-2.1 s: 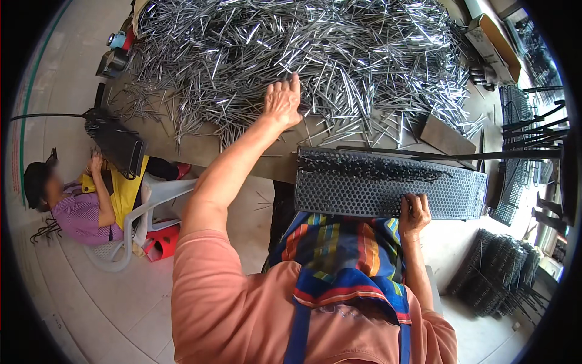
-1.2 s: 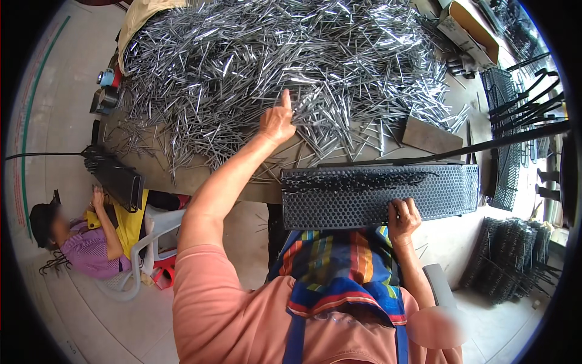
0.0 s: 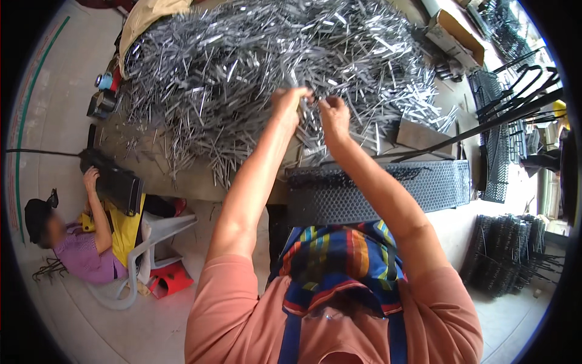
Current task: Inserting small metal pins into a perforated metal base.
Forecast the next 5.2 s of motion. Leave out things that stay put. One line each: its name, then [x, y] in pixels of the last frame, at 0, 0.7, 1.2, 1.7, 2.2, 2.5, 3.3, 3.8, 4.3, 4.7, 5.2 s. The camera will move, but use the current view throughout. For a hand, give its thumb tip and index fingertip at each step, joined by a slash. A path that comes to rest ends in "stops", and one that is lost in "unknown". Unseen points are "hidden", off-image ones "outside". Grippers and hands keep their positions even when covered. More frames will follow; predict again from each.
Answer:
bundle of thin metal pins: [298, 95] [275, 112] [330, 237] [325, 234] [324, 233] [310, 231] [296, 234] stops
left hand: [307, 90]/[306, 89] [275, 99]/[276, 97] [342, 246]/[344, 225] [338, 242]/[339, 232] [337, 241]/[338, 231] [325, 237]/[324, 232] [313, 238]/[311, 232] stops
right hand: [320, 100]/[325, 100] [320, 134]/[317, 130] [322, 202]/[311, 195] [343, 222]/[341, 221] [340, 225]/[342, 227] [345, 214]/[345, 217] [304, 192]/[302, 187] [298, 188]/[298, 183] [282, 188]/[276, 180] [277, 183]/[277, 179] [293, 192]/[290, 187]

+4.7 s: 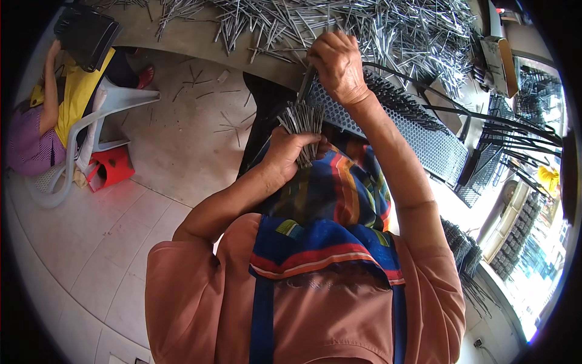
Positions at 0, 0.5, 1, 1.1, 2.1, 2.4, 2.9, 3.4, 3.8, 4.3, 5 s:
bundle of thin metal pins: [303, 126] [303, 125] [305, 126] [306, 126] [314, 130] [313, 127] [312, 128] [321, 133] stops
left hand: [319, 136]/[320, 133] [319, 133]/[322, 131] [320, 134]/[323, 132] [321, 133]/[324, 131] [330, 143]/[332, 132] [328, 140]/[330, 135] [330, 140]/[331, 130] [334, 146]/[335, 139] [335, 146]/[337, 140] [338, 144]/[340, 135] [335, 147]/[337, 141]
right hand: [312, 57]/[314, 53] [328, 73]/[329, 67] [335, 83]/[329, 67] [337, 90]/[336, 71] [347, 92]/[350, 86] [342, 82]/[344, 77] [351, 107]/[352, 107] [368, 92]/[371, 86] [359, 92]/[362, 86] [351, 108]/[353, 106] [380, 93]/[385, 92]

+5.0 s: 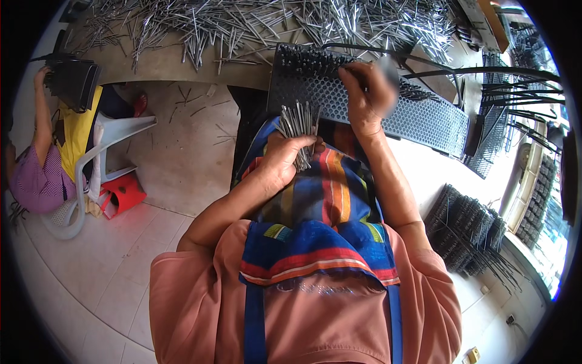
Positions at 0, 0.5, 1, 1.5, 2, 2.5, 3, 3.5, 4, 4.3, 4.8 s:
bundle of thin metal pins: [299, 128] [306, 129] [304, 128] [302, 127] [302, 128] [310, 129] [311, 127] [312, 126] [311, 125] [315, 126] [318, 138]
left hand: [314, 139]/[315, 132] [321, 141]/[322, 136] [318, 139]/[320, 132] [317, 138]/[318, 130] [316, 139]/[318, 134] [325, 140]/[326, 128] [323, 136]/[324, 131] [325, 134]/[326, 134] [326, 133]/[326, 128] [332, 131]/[332, 124] [331, 149]/[333, 145]
right hand: [345, 72]/[349, 69] [342, 73]/[346, 69] [333, 74]/[335, 69] [332, 74]/[334, 70] [333, 70]/[336, 68] [332, 109]/[335, 107] [359, 74]/[361, 72] [345, 82]/[346, 76] [340, 85]/[342, 77] [338, 110]/[339, 111] [359, 82]/[363, 78]

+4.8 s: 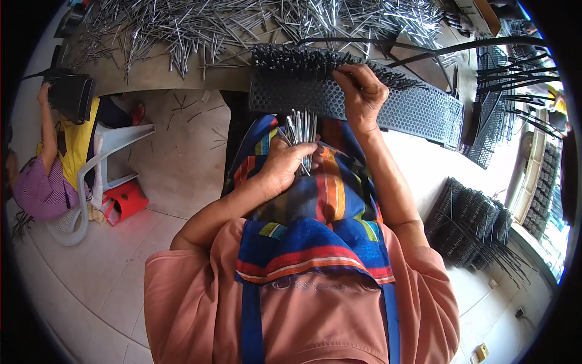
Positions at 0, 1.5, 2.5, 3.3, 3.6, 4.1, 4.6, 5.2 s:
bundle of thin metal pins: [301, 135] [307, 129] [311, 122] [313, 128] [317, 139] [312, 133] [317, 120] [317, 120]
left hand: [314, 145]/[316, 141] [321, 140]/[323, 133] [331, 131]/[333, 120] [327, 138]/[330, 130] [326, 151]/[330, 141] [326, 146]/[328, 135] [334, 128]/[336, 123] [336, 127]/[337, 116]
right hand: [337, 74]/[340, 70] [349, 76]/[353, 73] [341, 101]/[342, 101] [362, 96]/[364, 91] [377, 77]/[374, 74] [359, 81]/[362, 75] [354, 79]/[357, 72] [341, 109]/[343, 108]

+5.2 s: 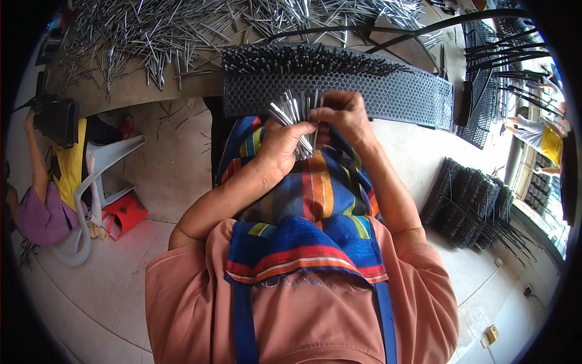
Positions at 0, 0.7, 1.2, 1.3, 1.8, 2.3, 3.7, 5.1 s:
bundle of thin metal pins: [296, 117] [288, 130] [282, 126] [281, 124] [246, 132] [244, 139] [226, 122] [239, 125]
left hand: [316, 123]/[316, 111] [301, 137]/[305, 134] [296, 133]/[298, 125] [296, 132]/[298, 124] [267, 128]/[268, 123] [259, 144]/[259, 134] [244, 120]/[245, 111] [255, 128]/[259, 121]
right hand: [319, 103]/[322, 102] [352, 74]/[355, 70] [342, 74]/[347, 69] [343, 75]/[348, 72] [280, 102]/[284, 106] [244, 70]/[247, 64] [240, 97]/[245, 92] [236, 74]/[238, 67]

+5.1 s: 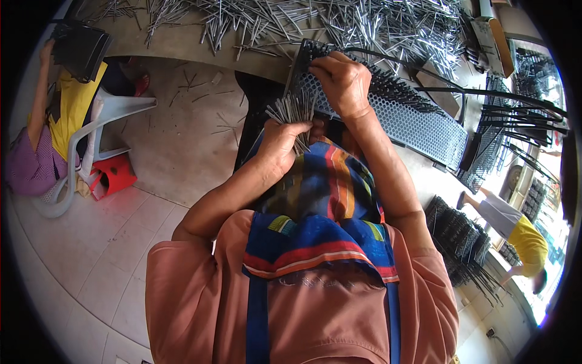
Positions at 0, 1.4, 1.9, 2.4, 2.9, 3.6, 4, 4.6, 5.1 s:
bundle of thin metal pins: [295, 116] [305, 122] [307, 121] [307, 120] [309, 131] [313, 128] [314, 122] [322, 120] [322, 127]
left hand: [311, 123]/[315, 118] [320, 130]/[323, 122] [320, 128]/[322, 121] [322, 126]/[322, 120] [322, 139]/[326, 131] [324, 137]/[326, 130] [326, 132]/[330, 124] [337, 131]/[340, 121] [334, 138]/[340, 129]
right hand: [314, 68]/[318, 62] [347, 75]/[350, 70] [339, 77]/[341, 70] [340, 88]/[343, 81] [360, 87]/[363, 86] [350, 82]/[354, 76] [347, 79]/[347, 71] [342, 109]/[344, 112] [366, 85]/[371, 80]

